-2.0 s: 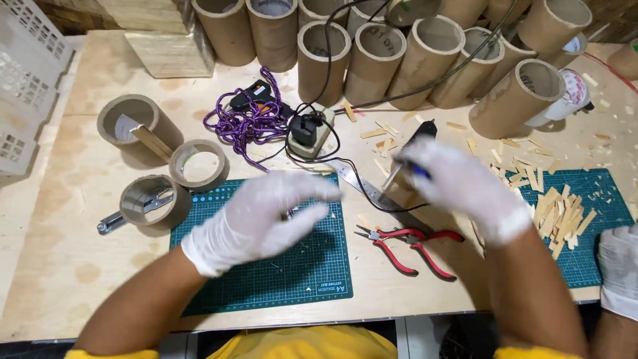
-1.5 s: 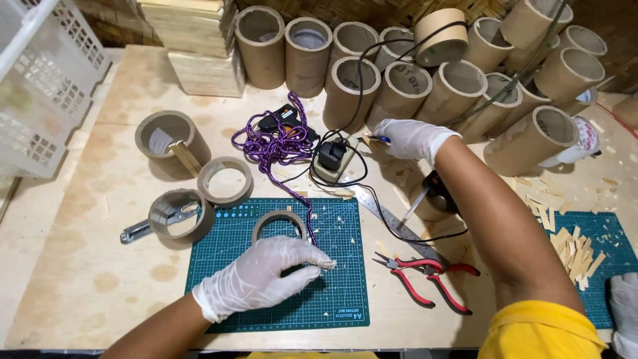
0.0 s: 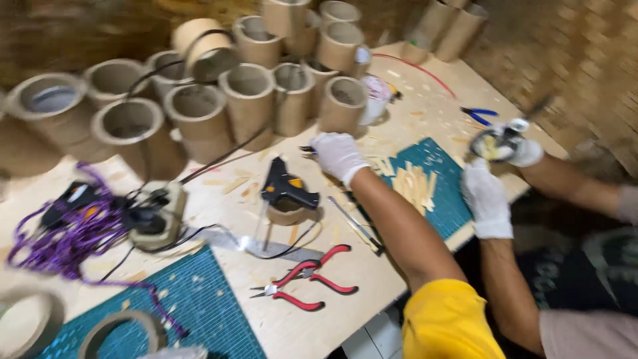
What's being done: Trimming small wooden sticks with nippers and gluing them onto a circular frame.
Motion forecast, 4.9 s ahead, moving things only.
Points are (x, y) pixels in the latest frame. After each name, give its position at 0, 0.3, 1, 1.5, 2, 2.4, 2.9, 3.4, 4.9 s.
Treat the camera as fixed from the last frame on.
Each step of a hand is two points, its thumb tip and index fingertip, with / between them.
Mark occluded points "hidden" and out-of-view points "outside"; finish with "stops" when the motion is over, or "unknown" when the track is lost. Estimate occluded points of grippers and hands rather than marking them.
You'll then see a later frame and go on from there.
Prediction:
blue-handled nippers: (310, 151) (330, 153) (242, 281) (242, 316) (187, 325) (189, 335) (185, 346) (188, 349) (180, 352)
small flat wooden stick: hidden (313, 149) (199, 300) (193, 310) (141, 344) (130, 348) (111, 357) (128, 354) (125, 355)
left hand: outside/(201, 355) outside (193, 330)/(190, 278) (153, 318)/(156, 297) outside/(127, 324) (124, 350)/(142, 358) outside/(133, 352) (118, 354)/(151, 346) (112, 356)/(150, 350)
right hand: (315, 155)/(314, 147) (335, 162)/(329, 154) (223, 301)/(209, 286) (224, 324)/(221, 317) (162, 347)/(164, 336) (175, 343)/(165, 330) outside/(171, 353) outside outside

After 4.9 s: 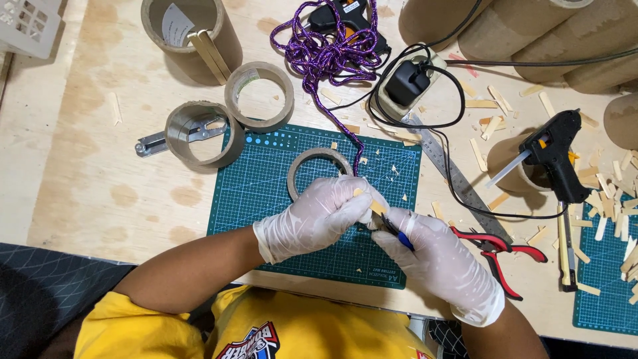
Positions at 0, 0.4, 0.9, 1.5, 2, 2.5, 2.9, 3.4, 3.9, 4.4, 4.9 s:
blue-handled nippers: (393, 229) (393, 229) (395, 229) (396, 229) (391, 223) (387, 216) (395, 227) (393, 232) (398, 227) (393, 229) (392, 233)
small flat wooden stick: (371, 201) (371, 202) (372, 202) (373, 202) (372, 201) (367, 195) (373, 200) (368, 199) (363, 189) (370, 199) (373, 205)
left hand: (371, 198)/(384, 212) (371, 198)/(385, 211) (369, 199)/(386, 209) (371, 198)/(386, 211) (369, 194)/(387, 202) (365, 189)/(377, 200) (373, 200)/(381, 203) (372, 204)/(386, 198) (367, 187)/(384, 191) (373, 197)/(385, 206) (374, 208)/(370, 216)
right hand: (375, 234)/(364, 224) (374, 233)/(372, 232) (376, 231)/(365, 227) (375, 230)/(372, 234) (366, 225)/(370, 218) (365, 208)/(374, 213) (376, 232)/(379, 239) (376, 243)/(379, 247) (385, 233)/(374, 215) (376, 240)/(370, 225) (381, 232)/(373, 233)

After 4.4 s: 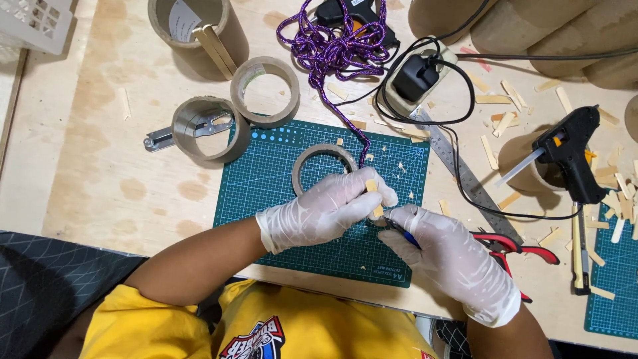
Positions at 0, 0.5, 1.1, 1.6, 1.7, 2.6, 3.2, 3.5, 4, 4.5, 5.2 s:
small flat wooden stick: (375, 197) (378, 204) (379, 205) (379, 207) (379, 208) (376, 208) (378, 209) (378, 208) (378, 203) (377, 204) (378, 214)
left hand: (377, 196)/(390, 204) (378, 206)/(374, 214) (381, 208)/(372, 216) (380, 208)/(373, 218) (380, 208)/(373, 219) (377, 212)/(371, 223) (379, 213)/(367, 222) (381, 210)/(367, 221) (378, 205)/(366, 215) (378, 203)/(380, 215) (382, 210)/(381, 223)
right hand: (380, 239)/(375, 223) (386, 230)/(378, 232) (377, 242)/(372, 235) (379, 245)/(371, 228) (379, 246)/(372, 229) (380, 249)/(377, 249) (379, 250)/(376, 243) (378, 250)/(377, 233) (369, 247)/(389, 239) (374, 236)/(398, 231) (378, 253)/(390, 225)

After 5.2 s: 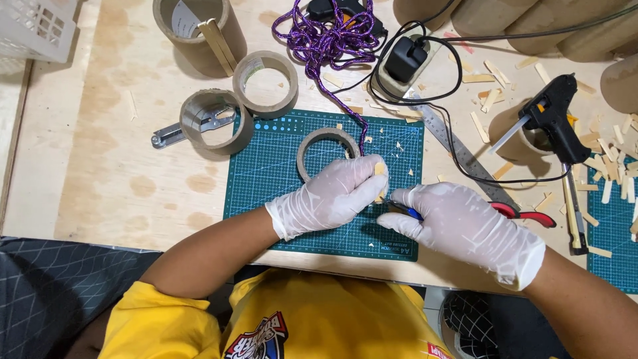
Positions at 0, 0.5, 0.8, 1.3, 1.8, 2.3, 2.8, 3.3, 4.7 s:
blue-handled nippers: (401, 208) (393, 195) (395, 201) (406, 203) (403, 204) (406, 205) (405, 205) (404, 205) (400, 190)
small flat wooden stick: (381, 181) (376, 171) (377, 171) (377, 173) (378, 175) (379, 175) (376, 175) (375, 175) (367, 165)
left hand: (384, 176)/(384, 189) (378, 169)/(377, 184) (379, 168)/(377, 184) (379, 168)/(377, 184) (381, 173)/(376, 185) (382, 173)/(377, 186) (379, 174)/(373, 186) (377, 171)/(373, 184) (366, 155)/(368, 177)
right hand: (383, 222)/(391, 198) (376, 207)/(398, 202) (375, 212)/(389, 202) (395, 215)/(386, 194) (391, 218)/(388, 197) (390, 218)/(390, 195) (390, 217)/(393, 193) (390, 215)/(393, 196) (390, 196)/(400, 191)

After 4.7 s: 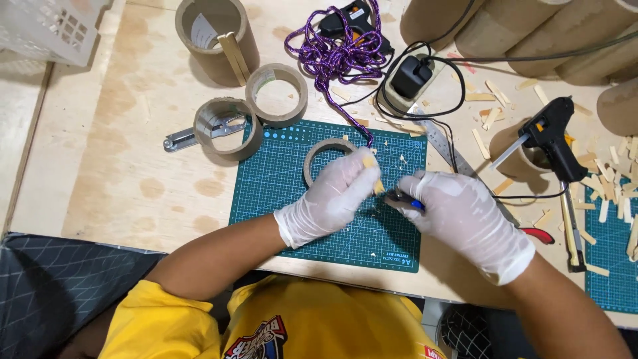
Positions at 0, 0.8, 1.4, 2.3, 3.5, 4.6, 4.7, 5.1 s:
blue-handled nippers: (404, 200) (415, 196) (419, 193) (427, 193) (433, 197) (408, 225) (406, 224) (410, 218)
small flat wooden stick: (374, 175) (375, 175) (382, 180) (386, 185) (393, 192) (393, 199) (392, 198) (395, 194)
left hand: (373, 165)/(374, 186) (378, 166)/(382, 183) (381, 172)/(389, 183) (387, 176)/(386, 189) (381, 172)/(379, 183) (388, 179)/(398, 194) (387, 182)/(397, 195) (385, 177)/(390, 194)
right hand: (394, 206)/(404, 201) (381, 196)/(383, 187) (392, 192)/(392, 190) (396, 198)/(396, 191) (409, 195)/(408, 196) (385, 232)/(378, 226) (386, 232)/(377, 227) (385, 225)/(388, 219)

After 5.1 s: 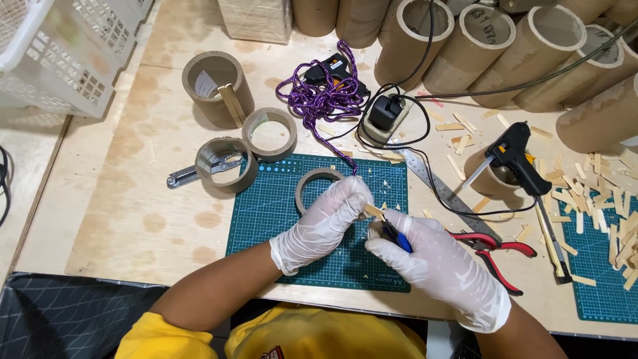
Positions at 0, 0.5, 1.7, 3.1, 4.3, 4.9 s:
blue-handled nippers: (393, 234) (393, 223) (394, 241) (441, 215) (482, 227) (482, 227)
small flat wooden stick: (374, 210) (378, 206) (375, 217) (371, 209) (395, 167) (389, 155)
narrow cardboard ring frame: (320, 191) (320, 191) (320, 191) (320, 191) (327, 194) (340, 166)
left hand: (363, 196)/(370, 212) (367, 189)/(372, 203) (365, 201)/(375, 213) (364, 192)/(366, 209) (343, 228)/(332, 208) (348, 194)/(352, 159)
right hand: (370, 242)/(373, 237) (365, 224)/(388, 237) (370, 253)/(374, 246) (432, 227)/(442, 214) (404, 170)/(403, 158) (392, 181)/(392, 165)

